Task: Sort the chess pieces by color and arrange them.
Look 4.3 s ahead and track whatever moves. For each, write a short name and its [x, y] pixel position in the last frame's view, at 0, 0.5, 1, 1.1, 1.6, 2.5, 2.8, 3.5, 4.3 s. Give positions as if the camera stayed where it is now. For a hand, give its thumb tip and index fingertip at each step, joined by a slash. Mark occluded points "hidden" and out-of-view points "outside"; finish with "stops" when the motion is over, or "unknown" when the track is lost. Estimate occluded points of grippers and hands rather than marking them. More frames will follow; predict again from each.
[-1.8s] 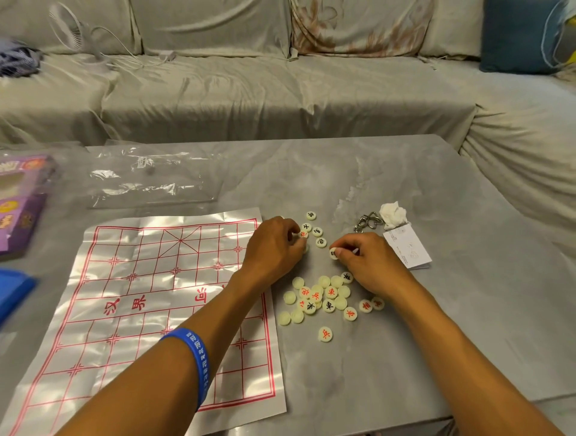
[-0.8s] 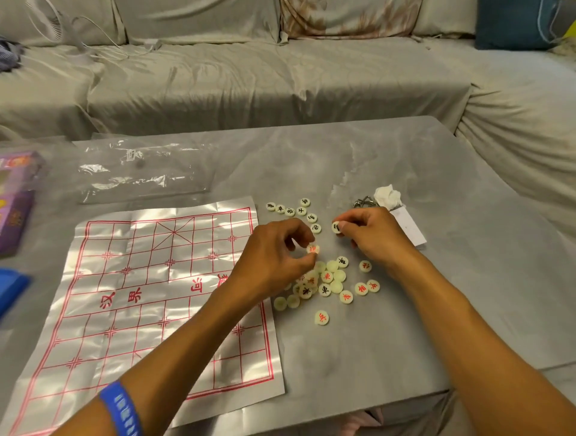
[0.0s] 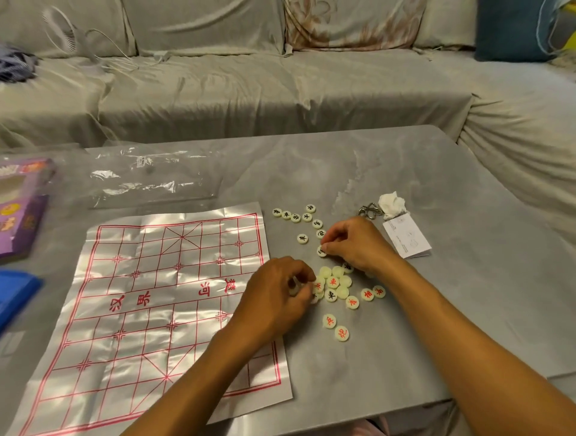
round chess piece with black character: [321, 251] [307, 231] stops
round chess piece with black character: [347, 267] [347, 267] [325, 232] [315, 225] stops
round chess piece with red character: [299, 272] [299, 272] [299, 272] [299, 272] [302, 273] [312, 264] [312, 264] hidden hidden
round chess piece with red character: hidden hidden hidden hidden hidden hidden [300, 265] [321, 338] [324, 346]
left hand: [315, 280]/[317, 276] [291, 266]/[291, 265] [295, 264]/[298, 254] [296, 272]/[304, 256] [309, 275]/[308, 264] [305, 263]/[304, 260] [298, 252]/[299, 248] [331, 338]/[329, 324] [327, 265]/[333, 254]
right hand: [321, 244]/[318, 240] [343, 246]/[335, 241] [324, 236]/[317, 225] [317, 231]/[311, 219] [332, 247]/[327, 243] [329, 254]/[325, 254] [327, 254]/[323, 254] [345, 300]/[347, 291] [339, 267]/[333, 258]

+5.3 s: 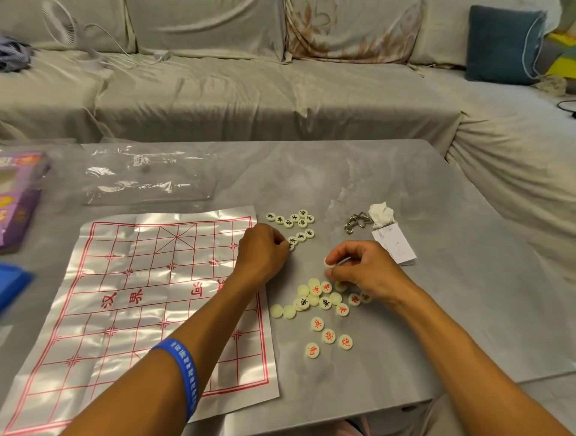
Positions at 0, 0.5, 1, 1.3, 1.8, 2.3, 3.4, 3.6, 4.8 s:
round chess piece with red character: [329, 262] [330, 260] [358, 323] [357, 327] stops
round chess piece with black character: [302, 303] [302, 303] [303, 301] [304, 301] [288, 251] hidden [282, 250] stops
round chess piece with red character: hidden hidden hidden hidden [300, 304] [300, 304] [300, 337] [300, 338] [298, 342]
left hand: [286, 240]/[286, 241] [283, 242]/[283, 236] [309, 302]/[306, 284] [312, 302]/[307, 284] [292, 251]/[289, 239] [295, 240]/[286, 228] [315, 340]/[314, 319] [310, 332]/[312, 314] [286, 286]/[289, 279]
right hand: [327, 272]/[328, 264] [327, 263]/[330, 255] [356, 326]/[353, 320] [348, 309]/[346, 305] [329, 295]/[326, 292] [328, 288]/[326, 283] [339, 301]/[335, 292] [327, 285]/[321, 277] [292, 308]/[285, 284]

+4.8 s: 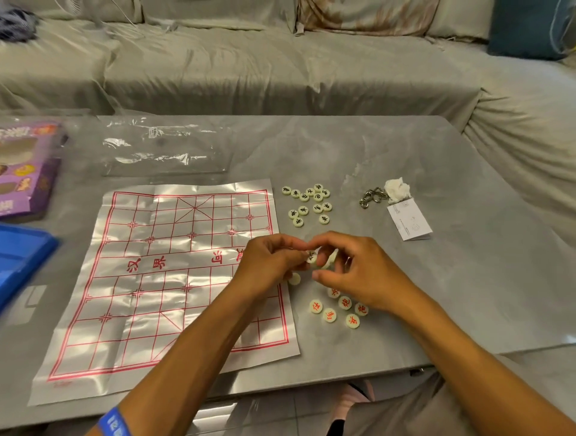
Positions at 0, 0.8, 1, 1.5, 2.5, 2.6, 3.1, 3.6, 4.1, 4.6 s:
round chess piece with black character: [311, 257] [320, 220] stops
round chess piece with red character: [294, 279] [295, 276] [306, 273] [319, 276] [328, 296] stops
round chess piece with red character: hidden hidden hidden hidden [334, 244] [337, 241] [347, 292] stops
round chess piece with red character: hidden [315, 255] [315, 255] [315, 255] [312, 253] [311, 253] [313, 264] [318, 257] [318, 259] [332, 284]
round chess piece with black character: hidden hidden hidden hidden [336, 259] [336, 259] [336, 259] [337, 255] [339, 254] [359, 237]
left hand: [306, 253]/[309, 247] [302, 276]/[306, 264] [309, 268]/[310, 263] [317, 267]/[319, 262] [318, 247]/[319, 238] [317, 249]/[317, 240] [320, 264]/[322, 250] [317, 249]/[320, 242] [324, 260]/[324, 245] [335, 285]/[338, 273]
right hand: [312, 274]/[306, 251] [319, 225]/[321, 220] [335, 255]/[334, 253] [330, 265]/[325, 255] [338, 236]/[331, 245] [339, 234]/[333, 243] [343, 277]/[351, 285] [335, 252]/[332, 250] [340, 247]/[333, 247] [362, 231]/[354, 231]

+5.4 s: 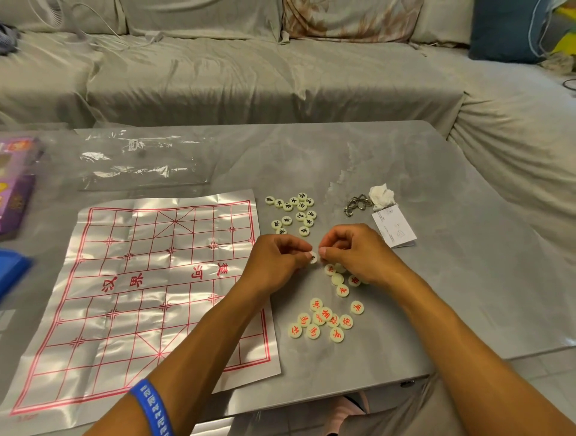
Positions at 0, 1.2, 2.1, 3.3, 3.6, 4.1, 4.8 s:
round chess piece with black character: [312, 257] hidden hidden [303, 230] hidden hidden hidden
round chess piece with red character: [337, 279] [329, 255] [332, 292] [332, 292] [332, 292] [332, 292] hidden
round chess piece with red character: hidden hidden [333, 253] [346, 246] [350, 245] [341, 268] [341, 268]
left hand: [310, 251]/[310, 246] [316, 256]/[320, 245] [316, 265]/[322, 260] [309, 229]/[304, 220] [324, 275]/[323, 263] [296, 309]/[305, 292] [304, 303]/[312, 282]
right hand: [320, 250]/[321, 249] [329, 251]/[324, 256] [335, 250]/[330, 246] [319, 216]/[319, 220] [349, 243]/[347, 243] [334, 342]/[331, 341] [318, 343]/[309, 335]

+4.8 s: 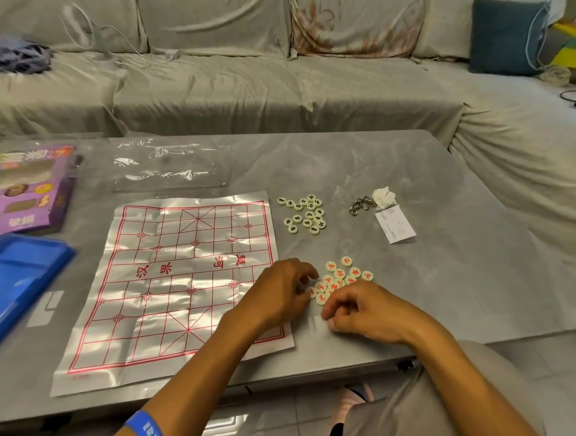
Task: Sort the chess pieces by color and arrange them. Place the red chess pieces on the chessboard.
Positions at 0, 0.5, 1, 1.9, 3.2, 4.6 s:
left hand: [314, 289]/[321, 271] [289, 290]/[288, 273] [231, 314]/[223, 273] [221, 316]/[216, 275] [172, 328]/[184, 310] [169, 321]/[183, 316]
right hand: [326, 321]/[319, 315] [330, 300]/[325, 296] [265, 307]/[273, 297] [319, 296]/[313, 274] [168, 356]/[168, 321] [317, 291]/[317, 282]

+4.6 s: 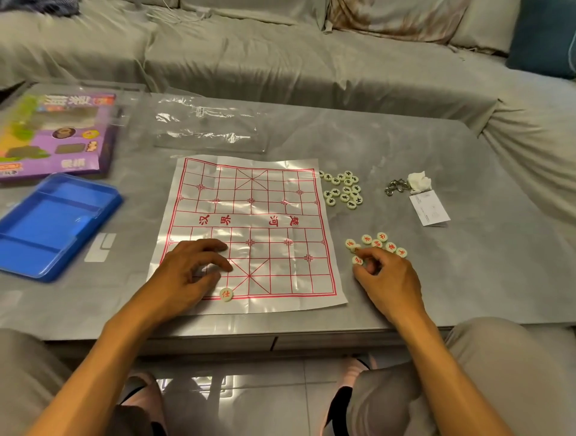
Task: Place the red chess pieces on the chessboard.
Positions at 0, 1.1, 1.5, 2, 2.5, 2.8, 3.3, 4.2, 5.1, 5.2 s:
round chess piece with red character: [350, 244] [350, 244] [345, 245] [343, 248] [307, 242] [250, 239] [245, 240] [251, 240] stops
right hand: [357, 260]/[356, 252] [357, 249]/[353, 239] [343, 245]/[346, 240] [341, 248]/[344, 239] [300, 247]/[302, 237] [249, 241]/[249, 230] [248, 243]/[245, 227] [350, 246]/[358, 244] [365, 262]/[365, 252] [366, 257]/[368, 250]

